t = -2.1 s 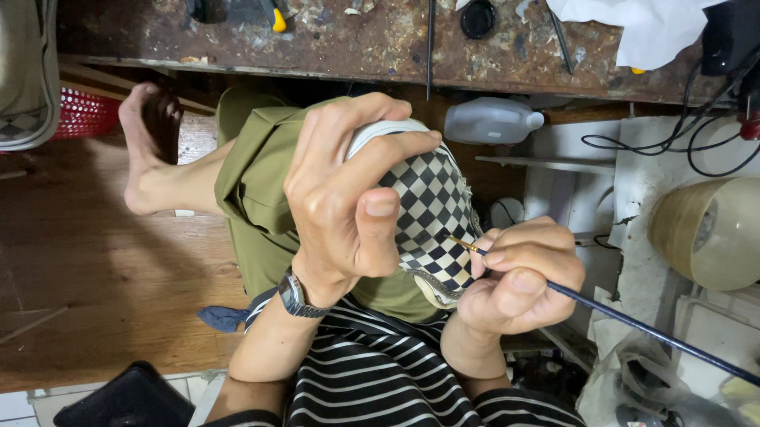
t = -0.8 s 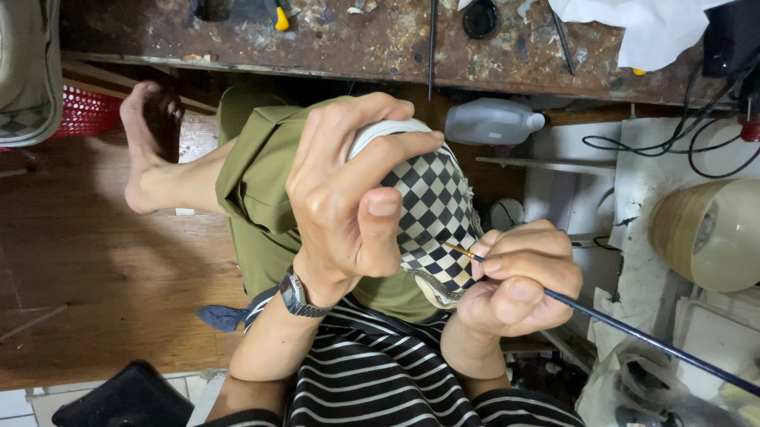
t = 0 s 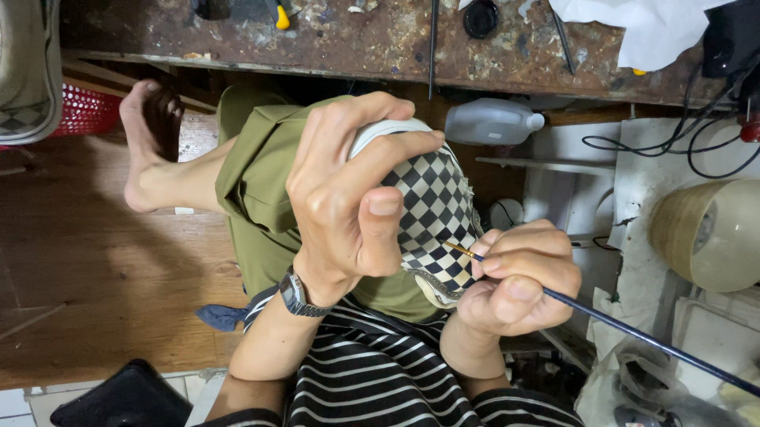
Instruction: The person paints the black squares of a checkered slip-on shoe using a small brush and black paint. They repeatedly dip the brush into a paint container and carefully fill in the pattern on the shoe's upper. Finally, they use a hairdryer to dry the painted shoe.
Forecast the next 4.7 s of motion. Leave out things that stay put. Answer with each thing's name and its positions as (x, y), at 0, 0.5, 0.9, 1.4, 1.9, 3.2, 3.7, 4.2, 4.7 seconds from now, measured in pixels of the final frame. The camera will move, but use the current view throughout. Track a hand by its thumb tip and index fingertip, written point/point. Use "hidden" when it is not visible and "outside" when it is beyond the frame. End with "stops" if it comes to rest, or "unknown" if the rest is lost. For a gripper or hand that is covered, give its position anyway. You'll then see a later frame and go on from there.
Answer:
right hand: (531, 290)/(503, 271) (532, 292)/(503, 274) (532, 292)/(504, 272) (533, 286)/(503, 270) (534, 285)/(504, 270) (542, 276)/(515, 264) stops

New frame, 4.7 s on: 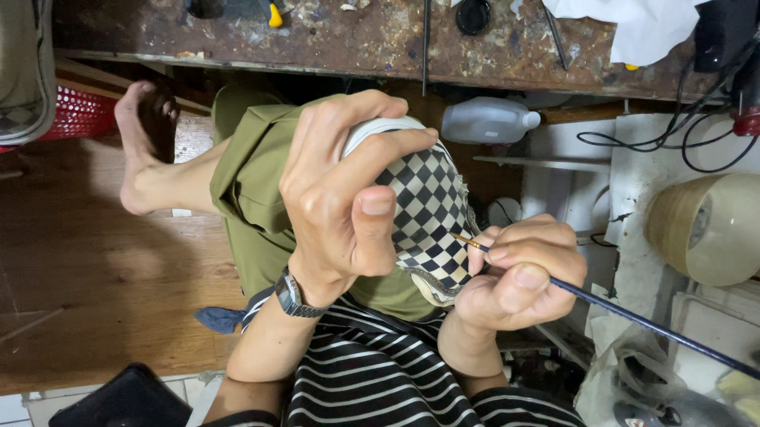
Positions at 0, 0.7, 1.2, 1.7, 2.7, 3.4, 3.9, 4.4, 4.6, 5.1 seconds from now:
thin dark blue paintbrush: (606, 305) (604, 305) (607, 306) (606, 307) (607, 311) (608, 322) (601, 330) (606, 329) (605, 334) (588, 340)
right hand: (538, 272)/(511, 260) (535, 274)/(506, 260) (539, 273)/(512, 261) (537, 274)/(507, 266) (535, 276)/(507, 265) (535, 283)/(509, 265) (531, 292)/(501, 272) (540, 298)/(517, 278) (535, 297)/(513, 278) (524, 301)/(501, 285)

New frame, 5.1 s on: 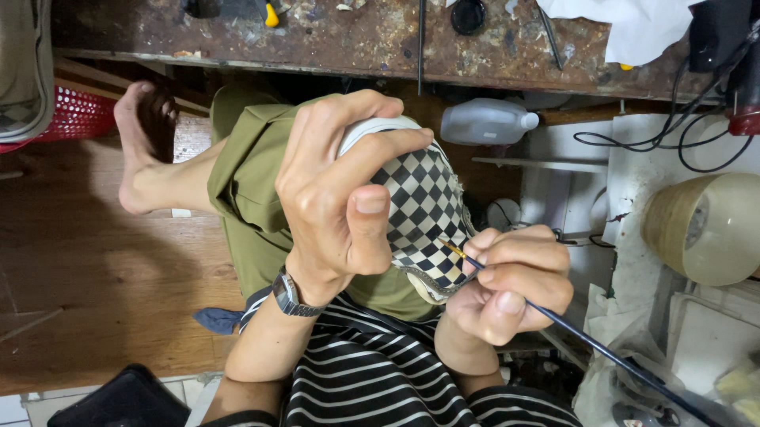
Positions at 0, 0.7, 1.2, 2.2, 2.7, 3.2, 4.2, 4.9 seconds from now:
black and white checkered slip-on shoe: (420, 210) (422, 212) (422, 215) (371, 284) (344, 297) (316, 316) (302, 397) (326, 300)
thin dark blue paintbrush: (582, 336) (592, 331) (594, 334) (597, 297) (585, 284) (631, 297) (693, 370) hidden
left hand: (366, 201)/(426, 146) (366, 201)/(426, 146) (367, 207)/(425, 147) (320, 194)/(424, 185) (379, 169)/(433, 205) (318, 212)/(404, 228) (246, 354)/(325, 321) (275, 218)/(334, 204)
right hand: (519, 297)/(497, 282) (523, 293)/(501, 278) (520, 292)/(495, 282) (574, 305)/(548, 289) (566, 291)/(538, 278) (606, 288)/(583, 283) (661, 351)/(633, 336) outside

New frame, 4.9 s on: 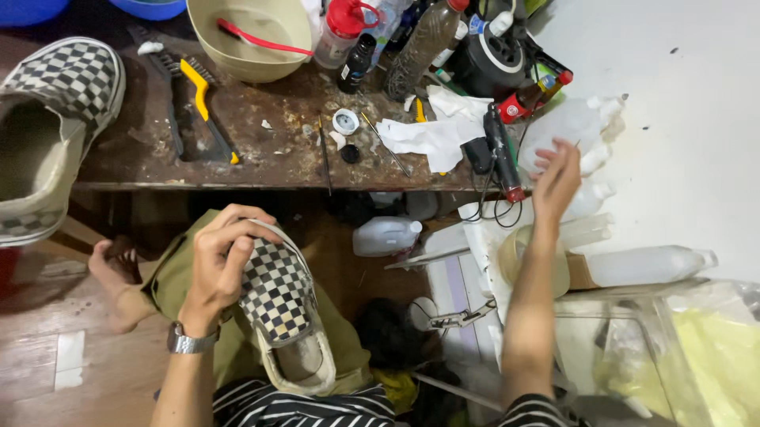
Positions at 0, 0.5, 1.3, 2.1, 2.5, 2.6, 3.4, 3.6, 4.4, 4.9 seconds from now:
black and white checkered slip-on shoe: (283, 308) (267, 307) (277, 302) (277, 299) (280, 303) (280, 305) (276, 306) (277, 305) (259, 304) (266, 300)
thin dark blue paintbrush: hidden hidden (599, 198) (480, 274) (459, 282) (454, 283) (452, 296) (450, 295) (453, 291) (439, 287)
black heat gun dryer with red nozzle: (501, 151) (507, 154) (570, 179) (427, 231) (407, 242) (405, 240) (405, 252) (403, 246) (398, 248) (387, 247)
left hand: (251, 244)/(283, 246) (220, 243)/(258, 245) (248, 229)/(275, 237) (229, 229)/(277, 217) (236, 233)/(279, 226) (236, 235)/(278, 227) (221, 241)/(275, 230) (225, 240)/(275, 230) (206, 299)/(243, 269) (216, 300)/(246, 274)
right hand: (564, 159)/(558, 148) (494, 146)/(515, 129) (554, 177)/(605, 164) (487, 243)/(481, 208) (465, 252)/(473, 215) (462, 255)/(470, 217) (457, 266)/(467, 227) (456, 264)/(469, 225) (459, 258)/(469, 218) (444, 258)/(456, 215)

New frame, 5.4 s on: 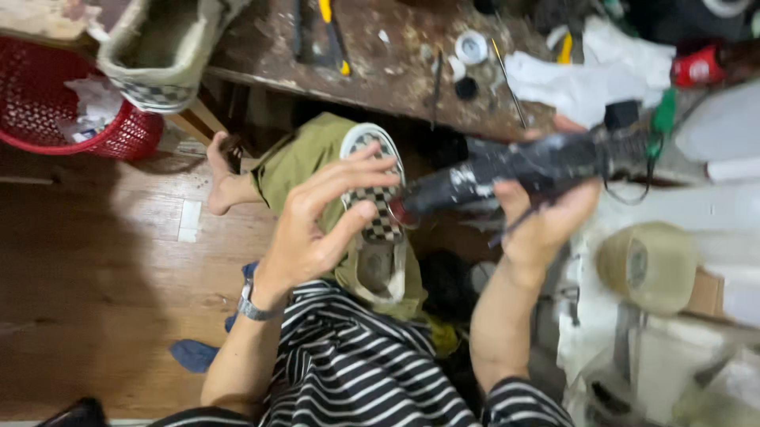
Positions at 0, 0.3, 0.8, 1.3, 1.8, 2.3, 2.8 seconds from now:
black and white checkered slip-on shoe: (376, 216) (385, 222) (395, 229) stops
thin dark blue paintbrush: (522, 218) (543, 207) (558, 207) (589, 228) (580, 256) (562, 256) (567, 268)
black heat gun dryer with red nozzle: (517, 171) (513, 171) (523, 184) (566, 191) (564, 205) (542, 210) (557, 222)
left hand: (376, 209)/(396, 187) (395, 232)/(411, 205) (396, 252)/(415, 226) (403, 259)/(417, 232) (400, 245)/(414, 218) (394, 245)/(406, 218) (393, 251)/(405, 224)
right hand: (506, 189)/(571, 136) (513, 190)/(571, 127) (499, 192)/(577, 135) (563, 204)/(640, 131) (558, 237)/(637, 168) (536, 242)/(607, 164) (537, 243)/(617, 180)

